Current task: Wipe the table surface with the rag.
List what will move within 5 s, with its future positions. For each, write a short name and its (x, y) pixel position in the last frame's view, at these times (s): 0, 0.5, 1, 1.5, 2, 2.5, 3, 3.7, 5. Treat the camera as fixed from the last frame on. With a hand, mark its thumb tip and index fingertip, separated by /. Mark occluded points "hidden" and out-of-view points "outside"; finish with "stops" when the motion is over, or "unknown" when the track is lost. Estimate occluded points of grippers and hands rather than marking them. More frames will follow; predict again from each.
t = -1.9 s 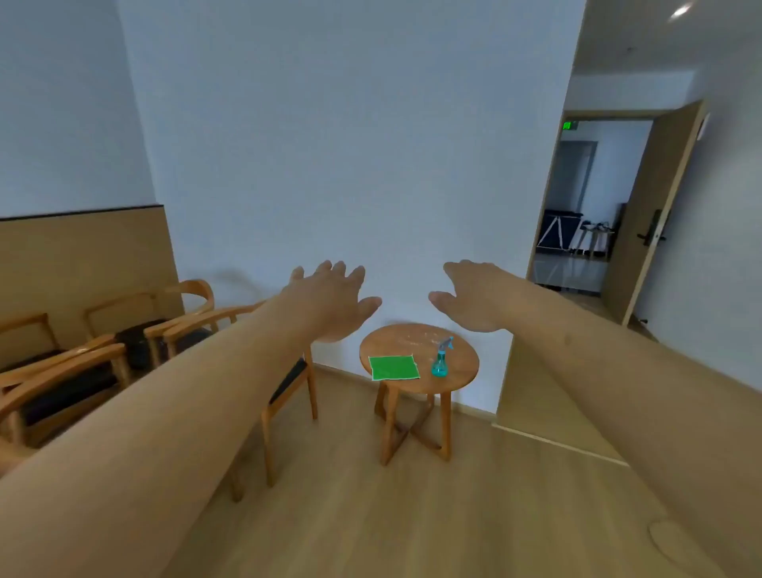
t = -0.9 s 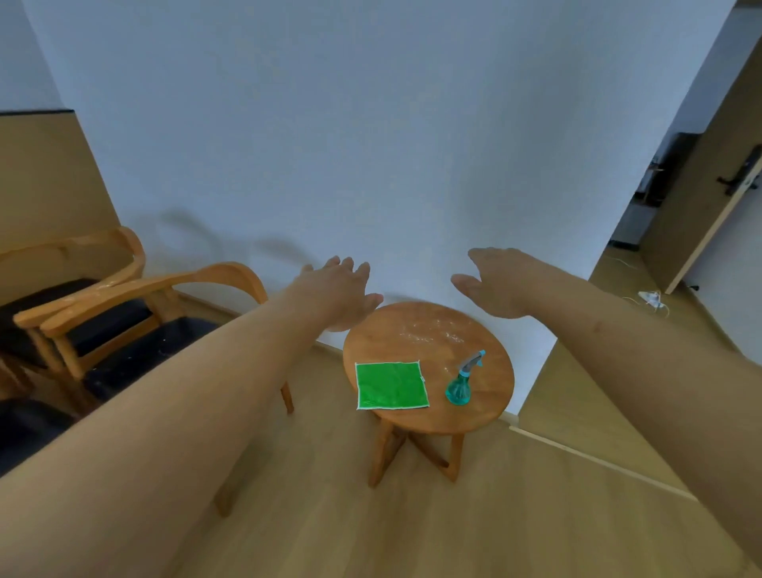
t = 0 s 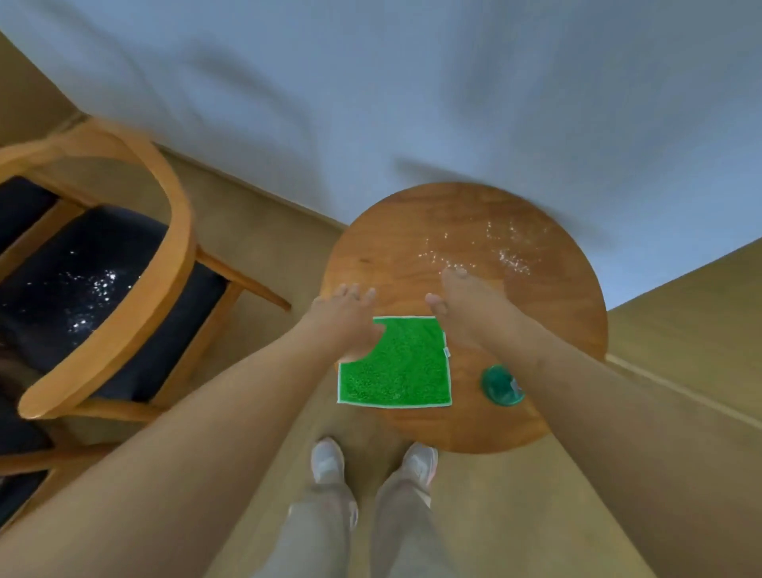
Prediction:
green rag with white trim: (395, 362) (392, 352) (426, 314) (431, 313) (461, 305) (424, 269) (501, 260) (538, 284) (495, 230)
left hand: (381, 318)/(373, 278) (390, 373)/(390, 342) (421, 328)/(423, 307) (384, 289)/(378, 264) (378, 274)/(372, 253) (375, 277)/(370, 259) stops
right hand: (428, 293)/(446, 269) (396, 363)/(409, 339) (427, 319)/(443, 302) (418, 301)/(452, 288) (455, 285)/(491, 288) (413, 260)/(429, 240) (492, 240)/(526, 241) (533, 268)/(565, 271) (483, 215)/(510, 209)

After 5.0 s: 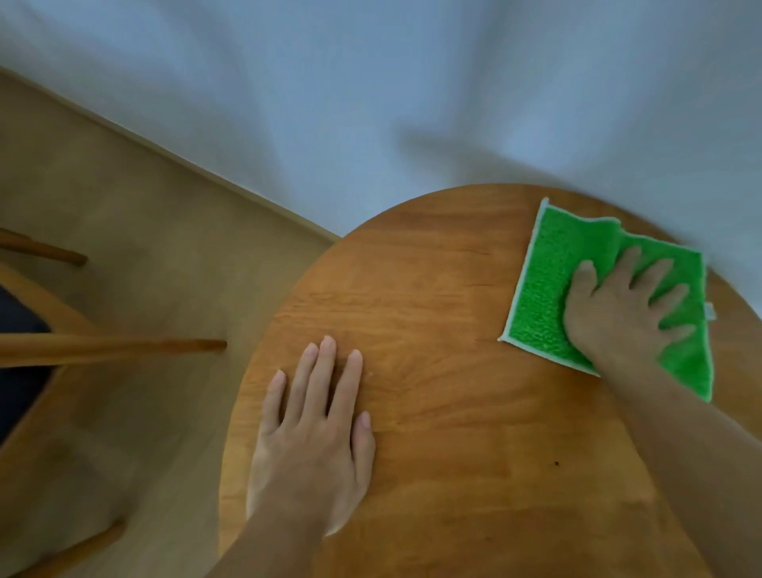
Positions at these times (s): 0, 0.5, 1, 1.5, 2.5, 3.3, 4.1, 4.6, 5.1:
green rag with white trim: (611, 298) (451, 313) (482, 311) (480, 347) (463, 354) (525, 269) (585, 265) (562, 264) (640, 318)
right hand: (586, 264)/(634, 250) (429, 297)/(426, 249) (456, 284)/(469, 240) (522, 295)/(520, 276) (462, 303)/(453, 310) (488, 240)/(519, 208) (564, 228)/(604, 212) (532, 239)/(535, 202) (614, 284)/(651, 265)

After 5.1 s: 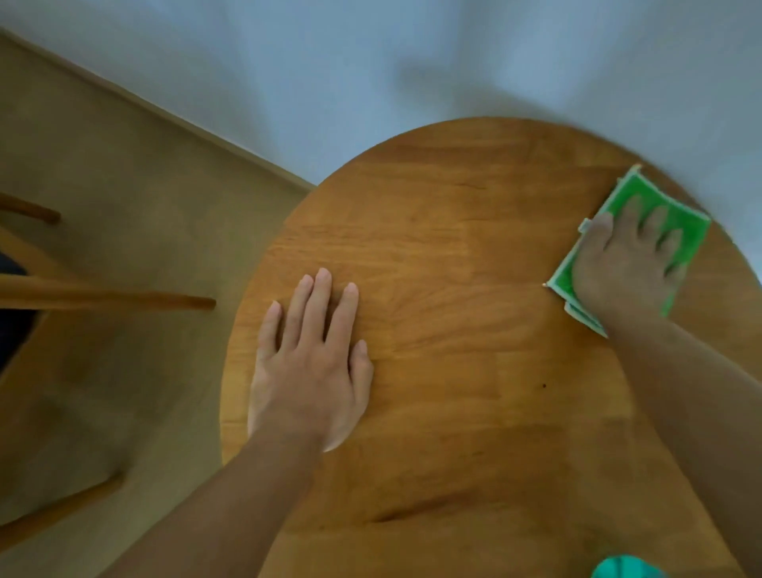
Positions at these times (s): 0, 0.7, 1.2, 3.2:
green rag with white trim: (629, 253) (401, 560) (507, 427) hidden
left hand: (359, 338)/(345, 284) (358, 338)/(343, 285) (356, 338)/(344, 283) outside
right hand: (606, 217)/(642, 201) (352, 560)/(357, 487) (475, 402)/(505, 357) unknown

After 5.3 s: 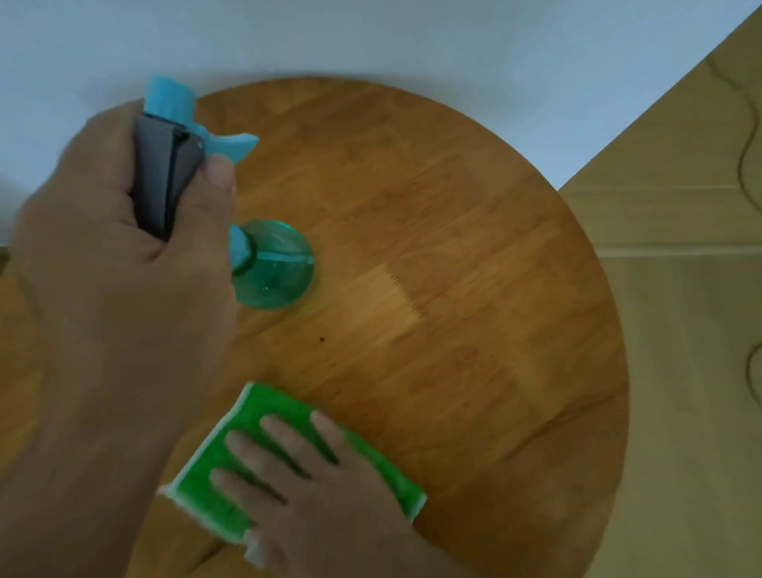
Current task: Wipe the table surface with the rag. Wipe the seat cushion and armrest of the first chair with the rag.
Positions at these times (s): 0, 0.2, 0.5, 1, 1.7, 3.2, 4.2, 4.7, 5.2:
green rag with white trim: hidden (456, 293) (447, 177) (482, 178) outside hidden outside outside outside

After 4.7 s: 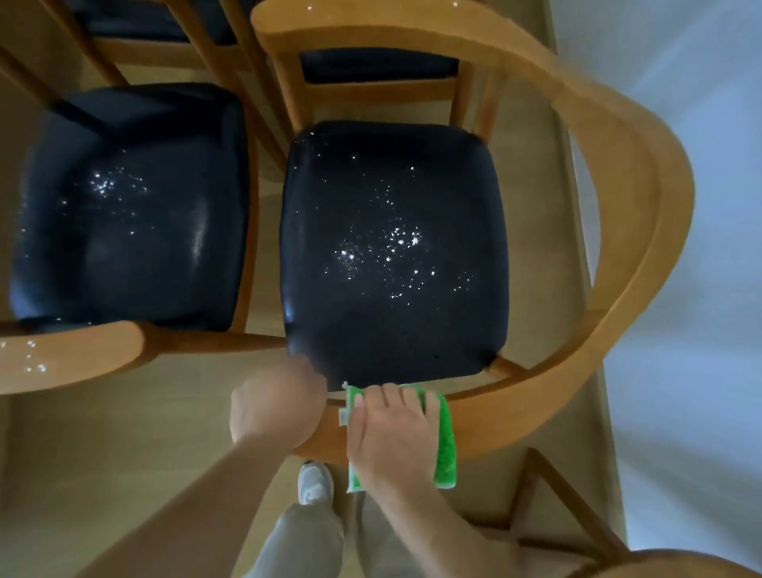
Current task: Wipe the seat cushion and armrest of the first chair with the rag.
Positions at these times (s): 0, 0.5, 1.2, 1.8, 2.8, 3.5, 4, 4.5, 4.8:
green rag with white trim: (402, 437) (419, 415) (466, 280) (434, 269) (364, 299) (358, 303) (362, 170) (352, 337) (347, 268)
left hand: (309, 371)/(302, 390) (314, 370)/(308, 388) (448, 303)/(446, 292) (303, 229)/(278, 229) (302, 241)/(272, 246) (304, 246)/(269, 249) (309, 249)/(275, 248) unknown
right hand: (362, 395)/(368, 415) (385, 354)/(414, 383) (488, 253)/(467, 263) (422, 261)/(450, 244) (354, 304)/(344, 275) (343, 312)/(334, 284) (348, 163)/(356, 141) (336, 352)/(324, 329) (333, 269)/(324, 250)

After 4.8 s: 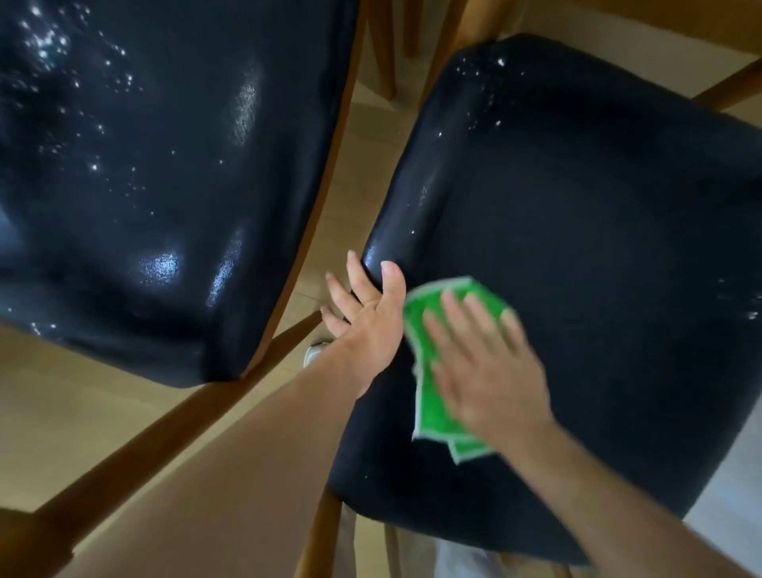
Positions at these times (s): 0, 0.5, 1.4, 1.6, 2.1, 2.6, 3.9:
green rag with white trim: (464, 367) (434, 276) (427, 210) (382, 409) (481, 195) (373, 472) (649, 180)
left hand: (356, 349)/(309, 305) (330, 252)/(370, 260) (277, 298)/(312, 291) (267, 289)/(304, 280) (281, 294)/(315, 291) (394, 264)/(371, 244) (575, 355)/(507, 201)
right hand: (438, 355)/(432, 307) (405, 275)/(416, 220) (390, 198)/(397, 156) (336, 422)/(326, 382) (458, 181)/(474, 131) (386, 508)/(362, 463) (638, 154)/(705, 120)

